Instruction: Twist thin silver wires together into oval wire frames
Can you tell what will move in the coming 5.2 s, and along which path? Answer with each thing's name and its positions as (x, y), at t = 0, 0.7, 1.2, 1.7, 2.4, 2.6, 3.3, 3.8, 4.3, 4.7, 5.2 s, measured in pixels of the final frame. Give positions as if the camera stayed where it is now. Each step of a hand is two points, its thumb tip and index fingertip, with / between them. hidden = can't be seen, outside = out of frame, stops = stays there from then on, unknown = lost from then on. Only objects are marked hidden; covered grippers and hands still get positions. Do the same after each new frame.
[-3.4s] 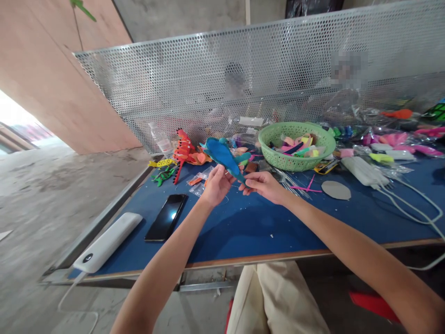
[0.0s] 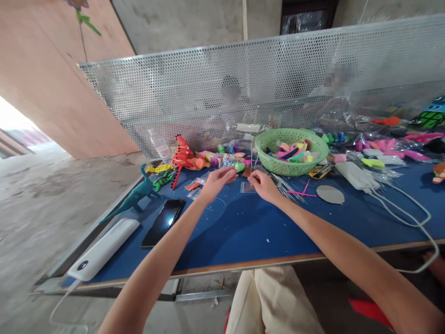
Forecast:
oval wire frame with crossbars: (247, 180) (237, 189) (242, 194) (243, 193) (245, 189) (247, 188) (242, 174) stops
left hand: (235, 173)/(237, 169) (239, 180)/(240, 186) (234, 183)/(239, 175) (232, 176)/(233, 181) (237, 179)/(242, 179) (239, 181)/(241, 180) (233, 176)/(234, 180) (240, 183)/(243, 179) (243, 187)/(246, 182) (242, 185)/(243, 183) (240, 182)/(241, 182)
right hand: (249, 178)/(251, 182) (245, 184)/(242, 180) (247, 178)/(247, 180) (251, 175)/(248, 177) (255, 170)/(255, 172) (256, 167)/(250, 170) (250, 177)/(249, 178) (252, 175)/(250, 175) (252, 173)/(251, 173) (250, 175)/(247, 175) (246, 182)/(243, 182)

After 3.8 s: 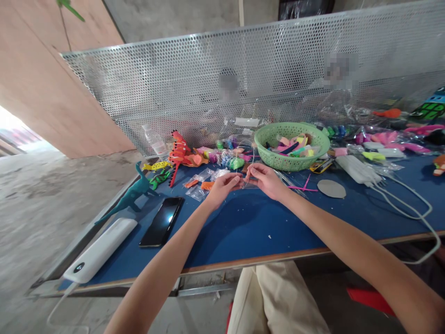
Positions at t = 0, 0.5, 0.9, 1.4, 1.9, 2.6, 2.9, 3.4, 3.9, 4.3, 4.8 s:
oval wire frame with crossbars: (245, 171) (247, 172) (245, 172) (244, 171) (239, 172) (241, 178) (248, 195) (245, 199) (245, 197) (238, 176) (235, 180)
left hand: (240, 179)/(243, 175) (243, 183)/(246, 178) (242, 181)/(243, 179) (240, 178)/(241, 177) (235, 179)/(225, 161) (242, 192)/(239, 168) (243, 182)/(248, 179) (238, 177)/(239, 180) (236, 176)/(238, 179) (242, 191)/(234, 163) (229, 190)/(230, 170)
right hand: (252, 170)/(251, 170) (253, 169)/(251, 169) (250, 170)/(247, 170) (246, 177)/(243, 178) (257, 167)/(250, 169) (256, 164)/(253, 170) (252, 168)/(248, 172) (250, 171)/(248, 177) (251, 170)/(249, 176) (257, 162)/(255, 164) (249, 178)/(246, 168)

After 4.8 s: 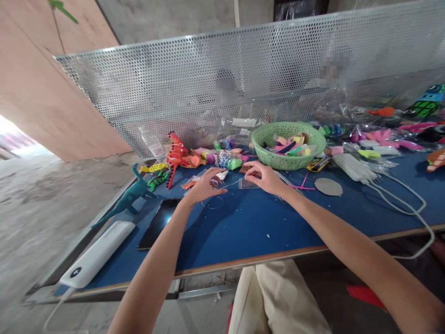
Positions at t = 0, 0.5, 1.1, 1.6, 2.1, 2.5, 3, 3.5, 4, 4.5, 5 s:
left hand: (227, 190)/(227, 171) (218, 174)/(224, 175) (220, 173)/(220, 175) (217, 171)/(220, 179) (214, 172)/(216, 180) stops
right hand: (247, 178)/(243, 168) (249, 173)/(247, 175) (251, 167)/(248, 173) (252, 168)/(246, 173) (249, 174)/(243, 179) (252, 169)/(242, 170) (252, 175)/(242, 163) (251, 179)/(241, 166) (248, 186)/(239, 167) (250, 181)/(241, 168) (251, 180)/(243, 169)

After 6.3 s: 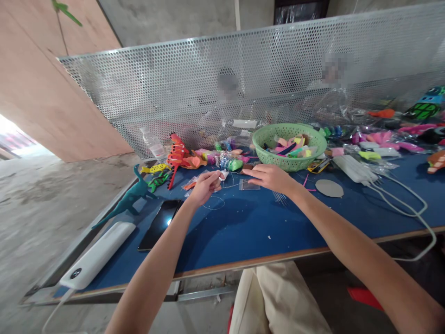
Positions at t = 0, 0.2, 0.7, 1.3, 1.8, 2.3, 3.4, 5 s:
oval wire frame with crossbars: (232, 181) (233, 179) (236, 195) (241, 196) (242, 199) (244, 204) (248, 214) (253, 214)
left hand: (220, 173)/(223, 180) (218, 172)/(223, 178) (230, 191)/(234, 186) (225, 189)/(228, 188) (234, 200)/(238, 198) (235, 193)/(241, 193) (237, 203)/(241, 201) (237, 194)/(239, 196)
right hand: (252, 181)/(242, 171) (255, 175)/(246, 168) (259, 172)/(255, 173) (265, 175)/(257, 179) (264, 178)/(262, 180) (272, 194)/(278, 194) (253, 201)/(255, 204) (292, 178)/(303, 182)

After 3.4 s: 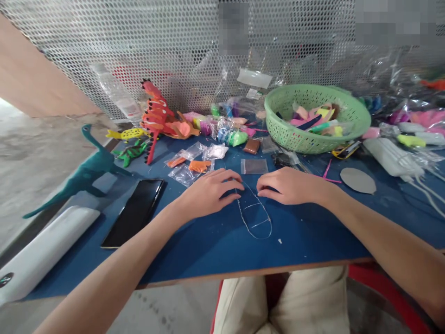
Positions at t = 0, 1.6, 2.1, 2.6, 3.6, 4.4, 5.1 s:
single thin silver wire: hidden hidden hidden hidden (250, 159) (242, 159) (240, 158)
left hand: (239, 195)/(245, 191) (240, 182)/(241, 183) (239, 181)/(242, 180) (209, 158)/(215, 149) (229, 169)/(234, 164) (222, 160)/(231, 158) (220, 161)/(229, 159)
right hand: (261, 194)/(263, 195) (320, 166)/(337, 174) unknown

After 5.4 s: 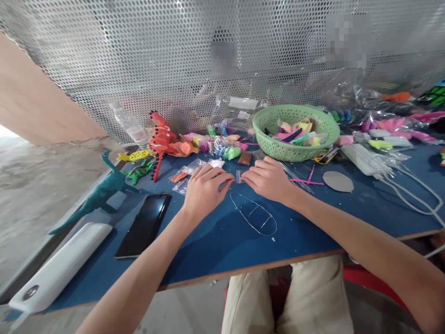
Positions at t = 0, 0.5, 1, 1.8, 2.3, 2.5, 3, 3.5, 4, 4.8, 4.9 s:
single thin silver wire: (237, 180) (224, 207) (223, 197) (227, 200) (230, 205) (232, 200) (221, 178) (230, 201) (227, 187) (230, 177) (231, 174)
left hand: (232, 181)/(235, 180) (238, 194)/(240, 199) (235, 187)/(236, 194) (236, 189)/(233, 196) (239, 193)/(235, 199) (239, 193)/(235, 200) (223, 180)/(218, 191) (240, 192)/(238, 199) (230, 184)/(228, 193) (231, 189)/(230, 196) (233, 191)/(230, 199)
right hand: (245, 178)/(244, 178) (244, 188)/(241, 185) (249, 176)/(249, 177) (251, 173)/(251, 174) (246, 183)/(243, 183) (250, 173)/(250, 173) (259, 163)/(260, 166) (246, 186)/(244, 188) (252, 170)/(252, 172) (259, 168)/(263, 173) (257, 171)/(261, 177)

